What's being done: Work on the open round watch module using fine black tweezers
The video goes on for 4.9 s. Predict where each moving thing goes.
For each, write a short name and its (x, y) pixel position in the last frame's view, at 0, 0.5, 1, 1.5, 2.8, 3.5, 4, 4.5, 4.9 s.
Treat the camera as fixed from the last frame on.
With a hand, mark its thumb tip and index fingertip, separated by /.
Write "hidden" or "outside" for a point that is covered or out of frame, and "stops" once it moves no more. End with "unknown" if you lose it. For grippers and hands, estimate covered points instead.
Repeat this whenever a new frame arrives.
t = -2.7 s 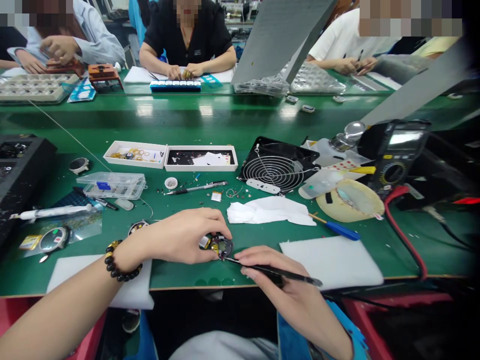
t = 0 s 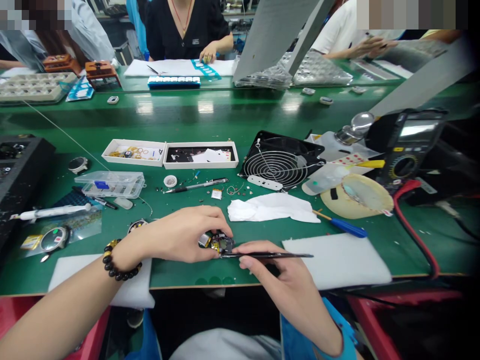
open round watch module: (219, 243) (219, 243) (220, 243) (219, 243) (220, 244) (221, 242) (227, 240) stops
fine black tweezers: (267, 255) (268, 256) (271, 258) (275, 257) (280, 257) (277, 261) (313, 269) (328, 279) (283, 259)
left hand: (216, 254)/(231, 243) (217, 254)/(232, 242) (216, 254)/(231, 243) (217, 255)/(229, 244) (215, 253)/(234, 243) (219, 256)/(233, 238) (228, 251)/(235, 237) stops
right hand: (241, 253)/(235, 254) (240, 254)/(234, 253) (244, 256)/(240, 254) (247, 256)/(241, 254) (250, 253)/(244, 254) (249, 256)/(243, 257) (277, 258)/(270, 254) (292, 259)/(283, 252) (257, 272)/(268, 230)

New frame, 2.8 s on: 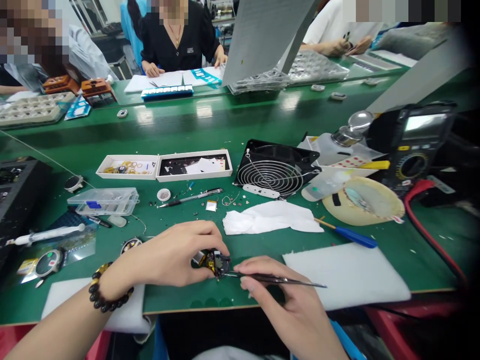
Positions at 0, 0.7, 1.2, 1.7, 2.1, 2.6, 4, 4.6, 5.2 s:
open round watch module: (215, 262) (215, 260) (219, 259) (222, 257) (223, 259) (217, 252) (218, 251) (215, 229) (198, 206)
fine black tweezers: (275, 279) (273, 282) (309, 292) (326, 304) (280, 276) (275, 267) stops
left hand: (209, 273)/(229, 261) (213, 276)/(228, 256) (221, 272)/(228, 255) (219, 267)/(226, 252) (220, 269)/(227, 255) (211, 257)/(225, 254) (216, 252)/(231, 253) (208, 232)/(218, 231) (196, 208)/(202, 206)
right hand: (244, 273)/(238, 275) (244, 277)/(238, 277) (272, 280)/(265, 275) (290, 279)/(278, 273) (255, 291)/(264, 245) (205, 195)/(189, 192) (199, 188)/(199, 185) (216, 186)/(206, 180) (221, 177)/(211, 172)

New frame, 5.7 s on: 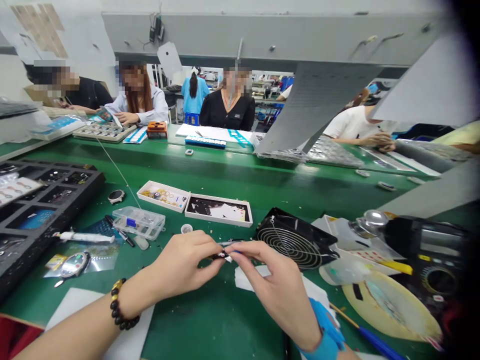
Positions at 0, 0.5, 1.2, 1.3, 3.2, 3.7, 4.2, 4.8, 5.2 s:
open round watch module: (222, 256) (220, 257) (222, 246) (221, 248) (217, 264) (218, 261) (210, 246) (208, 245) (209, 258)
left hand: (221, 258)/(222, 259) (220, 259)/(220, 261) (215, 246)/(222, 245) (214, 246)/(221, 246) (197, 250)/(215, 262) (199, 248)/(217, 260) (203, 240)/(213, 246) (213, 242)/(209, 247) (209, 261)/(212, 263)
right hand: (233, 253)/(228, 251) (233, 255)/(229, 252) (233, 265)/(233, 270) (231, 270)/(233, 275) unknown

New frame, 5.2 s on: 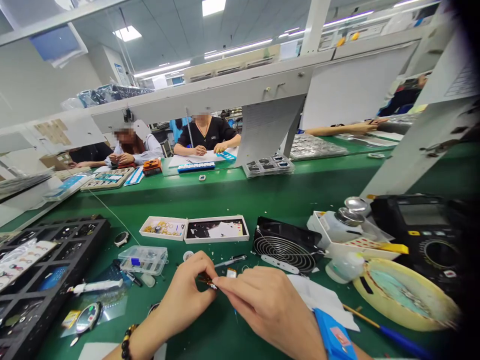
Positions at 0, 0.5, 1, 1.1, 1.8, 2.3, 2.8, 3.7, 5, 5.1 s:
open round watch module: (209, 283) (213, 284) (212, 281) (211, 280) (214, 278) (218, 289) (225, 310) outside stops
left hand: (210, 287)/(212, 287) (203, 288)/(214, 286) (202, 284)/(213, 282) (201, 283)/(212, 282) (214, 288)/(217, 282) (231, 312)/(228, 298) outside outside/(260, 352) outside/(258, 355) outside/(258, 356)

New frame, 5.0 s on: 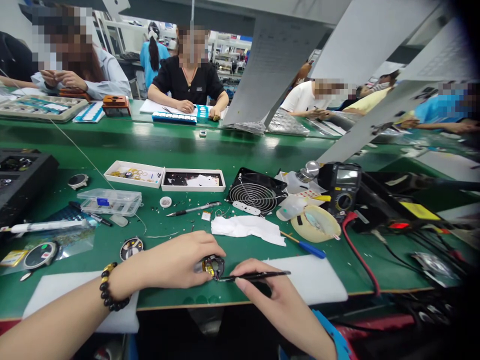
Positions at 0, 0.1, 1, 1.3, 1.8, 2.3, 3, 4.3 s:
fine black tweezers: (255, 275) (253, 273) (249, 264) (251, 268) (259, 275) (252, 266) (257, 274) (264, 294)
right hand: (237, 277)/(233, 279) (236, 274)/(232, 277) (233, 270)/(230, 270) (234, 270)/(230, 272) (239, 272)/(235, 274) (236, 270)/(232, 271) (237, 273)/(233, 275) (241, 287)/(236, 283)

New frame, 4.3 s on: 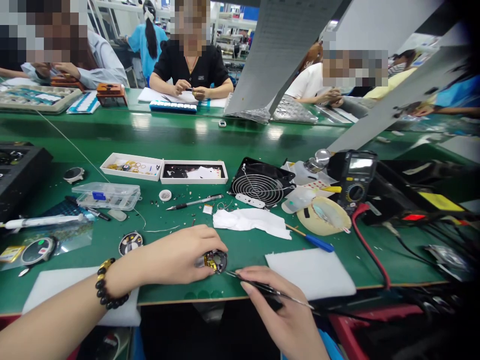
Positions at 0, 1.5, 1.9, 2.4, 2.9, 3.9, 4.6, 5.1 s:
fine black tweezers: (269, 290) (270, 296) (271, 298) (267, 303) (269, 296) stops

